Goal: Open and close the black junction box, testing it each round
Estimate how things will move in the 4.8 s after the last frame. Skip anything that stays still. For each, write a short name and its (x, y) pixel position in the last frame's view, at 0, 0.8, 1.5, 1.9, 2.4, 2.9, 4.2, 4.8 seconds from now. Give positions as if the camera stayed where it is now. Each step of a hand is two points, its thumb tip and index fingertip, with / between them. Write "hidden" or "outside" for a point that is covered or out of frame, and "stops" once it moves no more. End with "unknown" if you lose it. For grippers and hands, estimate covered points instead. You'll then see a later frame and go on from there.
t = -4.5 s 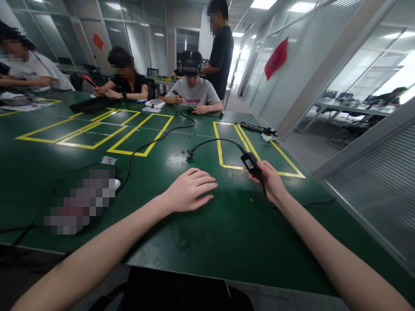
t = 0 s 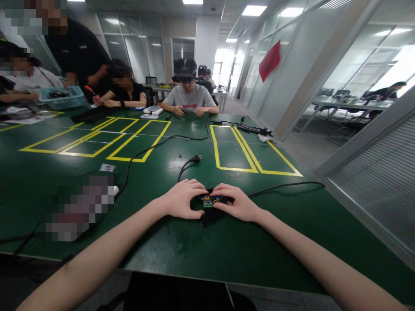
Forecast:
black junction box lid: (209, 193) (208, 187) (207, 183) (207, 183) (207, 183) (207, 183) (206, 186) (206, 189)
left hand: (203, 215)/(208, 198) (202, 208)/(205, 193) (194, 192)/(195, 191) (193, 193)/(195, 193) (192, 204)/(195, 204) (191, 205)/(192, 205) (196, 189)/(197, 187) (198, 194)/(192, 193)
right hand: (213, 205)/(209, 200) (210, 201)/(208, 195) (210, 196)/(207, 189) (224, 194)/(220, 197) (222, 203)/(217, 204) (222, 206)/(218, 207) (214, 190)/(214, 188) (214, 191)/(209, 187)

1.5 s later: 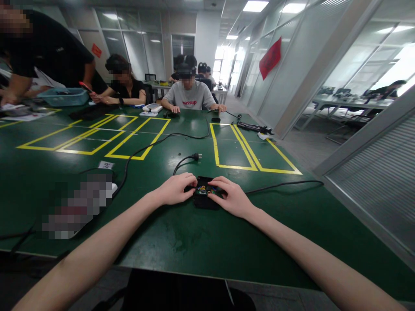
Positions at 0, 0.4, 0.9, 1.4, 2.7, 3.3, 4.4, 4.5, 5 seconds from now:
black junction box with power cord: (206, 194) (206, 194) (207, 202) (205, 203) (205, 200) (205, 200) (204, 202) stops
black junction box lid: (205, 181) (205, 181) (205, 181) (205, 181) (205, 184) (205, 187) (205, 197) stops
left hand: (193, 190)/(194, 189) (193, 191)/(194, 191) (191, 202)/(194, 202) (190, 203)/(191, 203) (195, 187)/(196, 185) (197, 192)/(191, 191) (200, 194)/(197, 194) (200, 194)/(197, 195) (211, 210)/(196, 202)
right hand: (210, 194)/(207, 187) (223, 192)/(219, 195) (221, 201)/(217, 202) (221, 204)/(218, 205) (214, 188)/(214, 186) (213, 189)/(209, 185) (213, 207)/(209, 200) (212, 206)/(206, 197) (209, 211)/(204, 199)

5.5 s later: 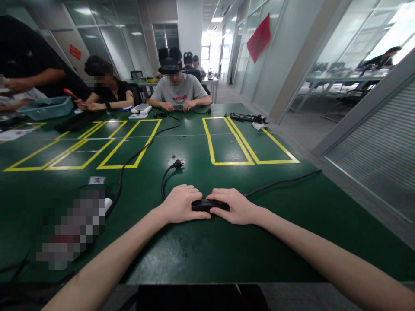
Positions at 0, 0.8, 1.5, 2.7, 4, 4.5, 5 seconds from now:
black junction box with power cord: (204, 206) (206, 204) (209, 204) (212, 195) (277, 160) (275, 156) (267, 160)
black junction box lid: (204, 203) (206, 201) (209, 201) (212, 193) hidden hidden hidden
left hand: (212, 218)/(195, 207) (214, 214)/(195, 206) (210, 211)/(212, 192) (209, 203)/(211, 191) (205, 203)/(204, 205) stops
right hand: (210, 211)/(207, 205) (205, 208)/(213, 206) (208, 192)/(218, 207) (216, 195)/(219, 191) (285, 156)/(284, 153) (267, 159)/(273, 150) (262, 161)/(266, 158)

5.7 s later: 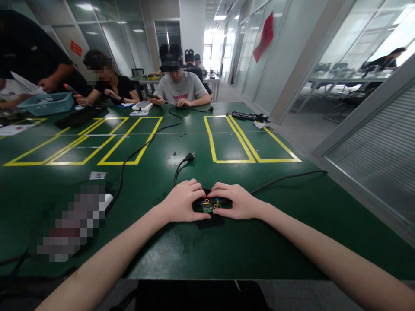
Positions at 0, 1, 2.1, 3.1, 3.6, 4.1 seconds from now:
black junction box lid: (207, 193) (205, 186) (205, 182) stops
left hand: (210, 219)/(203, 202) (210, 207)/(204, 197) (198, 201)/(197, 207) (194, 199)/(194, 203) (196, 200)/(196, 202) (197, 197)/(192, 201)
right hand: (214, 211)/(208, 201) (212, 208)/(204, 195) (217, 201)/(216, 204) (213, 199)/(212, 201) (219, 197)/(218, 200) (222, 202)/(221, 205)

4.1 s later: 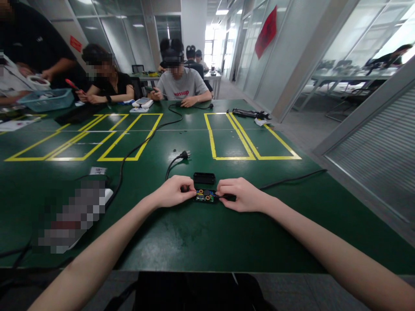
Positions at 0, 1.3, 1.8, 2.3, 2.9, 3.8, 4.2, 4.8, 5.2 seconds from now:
black junction box with power cord: (206, 197) (204, 193) (204, 193) (204, 193) (205, 198) (208, 198) (213, 199) stops
black junction box lid: (204, 178) (203, 181) (204, 180) (204, 189) (204, 195) (208, 196) (213, 196) (211, 194) (213, 198)
left hand: (196, 193)/(191, 197) (193, 183)/(191, 183) (194, 182)/(191, 182) (196, 186)/(193, 189) (208, 207)/(191, 201) (212, 208)/(213, 185) (210, 206)/(210, 192) (210, 203)/(205, 193) (216, 210)/(210, 195)
right hand: (221, 198)/(220, 201) (214, 180)/(214, 182) (215, 180)/(214, 182) (213, 192)/(222, 197) (211, 205)/(211, 196) (211, 192)/(216, 197) (213, 185)/(223, 200) (212, 204)/(212, 195) (212, 206)/(218, 198)

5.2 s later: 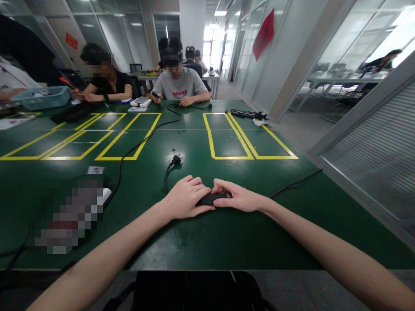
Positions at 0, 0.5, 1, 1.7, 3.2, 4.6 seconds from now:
black junction box with power cord: (213, 200) (264, 142) (259, 153) (264, 151) (258, 156) (209, 193)
black junction box lid: (213, 197) (263, 141) hidden hidden hidden (204, 176)
left hand: (216, 209)/(209, 195) (208, 197)/(211, 192) (207, 197)/(209, 194) (206, 197)/(209, 194) (207, 199)/(208, 197) (204, 197)/(203, 185)
right hand: (211, 205)/(217, 197) (264, 140)/(272, 146) (255, 156)/(262, 157) (265, 152)/(268, 152) (253, 158)/(258, 157) (211, 210)/(200, 179)

